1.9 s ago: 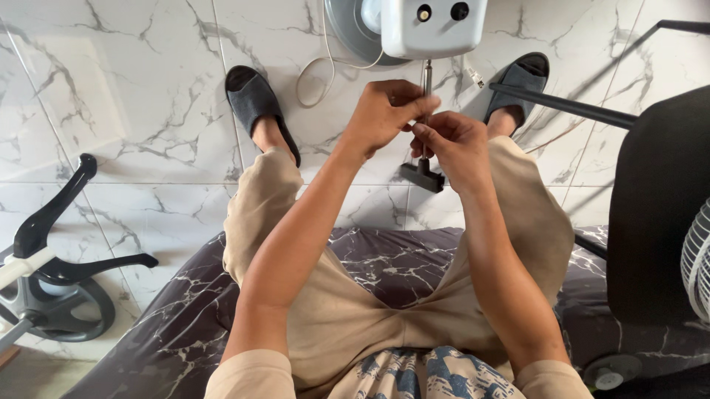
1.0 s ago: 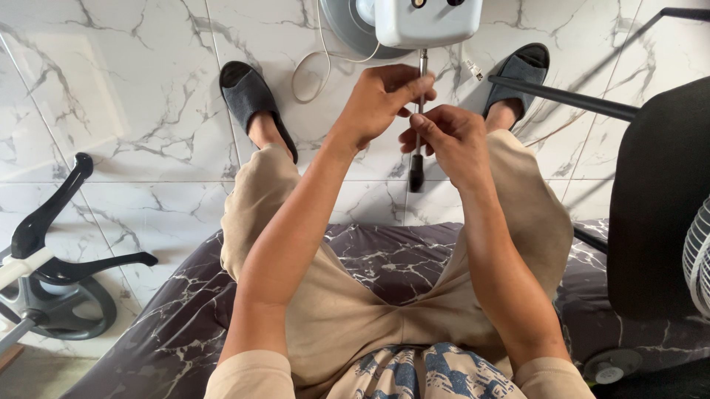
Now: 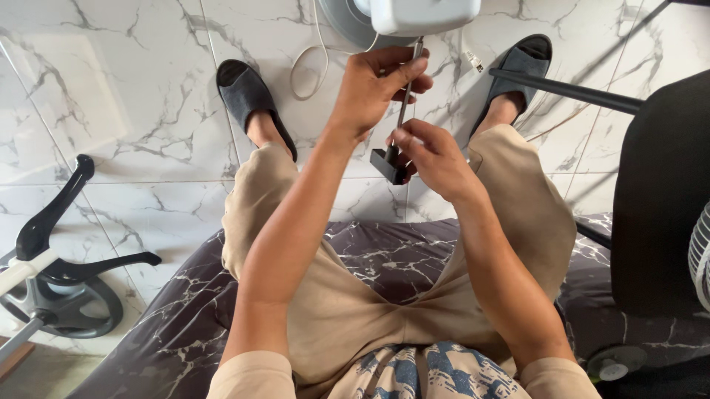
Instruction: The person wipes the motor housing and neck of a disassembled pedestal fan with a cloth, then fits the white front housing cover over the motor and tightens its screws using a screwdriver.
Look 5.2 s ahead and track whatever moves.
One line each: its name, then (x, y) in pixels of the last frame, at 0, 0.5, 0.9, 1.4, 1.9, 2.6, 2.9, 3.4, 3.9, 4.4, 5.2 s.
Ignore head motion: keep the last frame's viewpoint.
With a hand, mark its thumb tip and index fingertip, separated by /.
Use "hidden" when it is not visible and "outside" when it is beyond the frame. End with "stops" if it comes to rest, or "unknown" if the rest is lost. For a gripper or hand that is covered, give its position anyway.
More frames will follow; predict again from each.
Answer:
T-handle screwdriver: (402, 115) (415, 109) (412, 108) (409, 108) (408, 107) (482, 132) (525, 62) (506, 62) (501, 74) (511, 83) (513, 74)
pedestal fan with white motor housing: (424, 13) (424, 12) (422, 14) (421, 16) (422, 15) (407, 21) (409, 22) (408, 24) (388, 14) (373, 31) (401, 21)
left hand: (420, 62)/(425, 57) (403, 6)/outside (406, 9)/outside (405, 11)/outside (405, 12)/outside (376, 49)/outside (392, 63)/outside (391, 44)/outside (368, 14)/outside (319, 17)/outside outside
right hand: (394, 137)/(390, 144) (388, 164)/(399, 145) (388, 160)/(398, 146) (388, 162)/(393, 144) (389, 161)/(388, 142) (467, 125)/(458, 116) (490, 79)/(485, 54) (476, 86)/(462, 72) (472, 96)/(464, 87) (507, 79)/(498, 80) (487, 71)/(477, 78)

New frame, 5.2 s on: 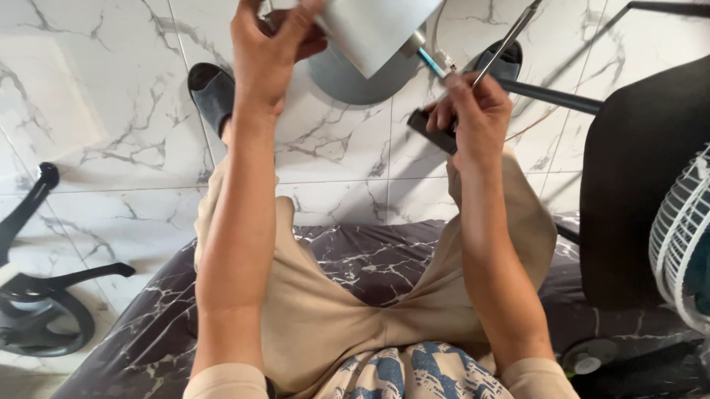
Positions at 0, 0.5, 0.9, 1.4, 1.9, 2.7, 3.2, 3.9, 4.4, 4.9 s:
T-handle screwdriver: (479, 78) (433, 109) (471, 92) (462, 89) (458, 88) (453, 83) (339, 159) (314, 39) (374, 72) (344, 107)
pedestal fan with white motor housing: (366, 24) (395, 34) (393, 35) (392, 32) (393, 25) (387, 13) outside outside outside (412, 9)
teal cloth: (702, 288) (702, 288) (702, 288) (702, 288) (702, 288) (702, 288) (702, 288) outside outside (470, 96)
left hand: (312, 1)/outside (341, 10)/(339, 18) (353, 30)/outside (374, 41)/outside (380, 46)/outside (382, 54)/outside (323, 127)/(339, 143) (317, 17)/outside outside (401, 14)/outside
right hand: (455, 75)/(445, 81) (398, 118)/(398, 123) (440, 89)/(432, 86) (445, 83)/(448, 44) (441, 84)/(452, 38) (446, 79)/(452, 39) (410, 215)/(423, 182) outside outside (490, 9)/(472, 7)

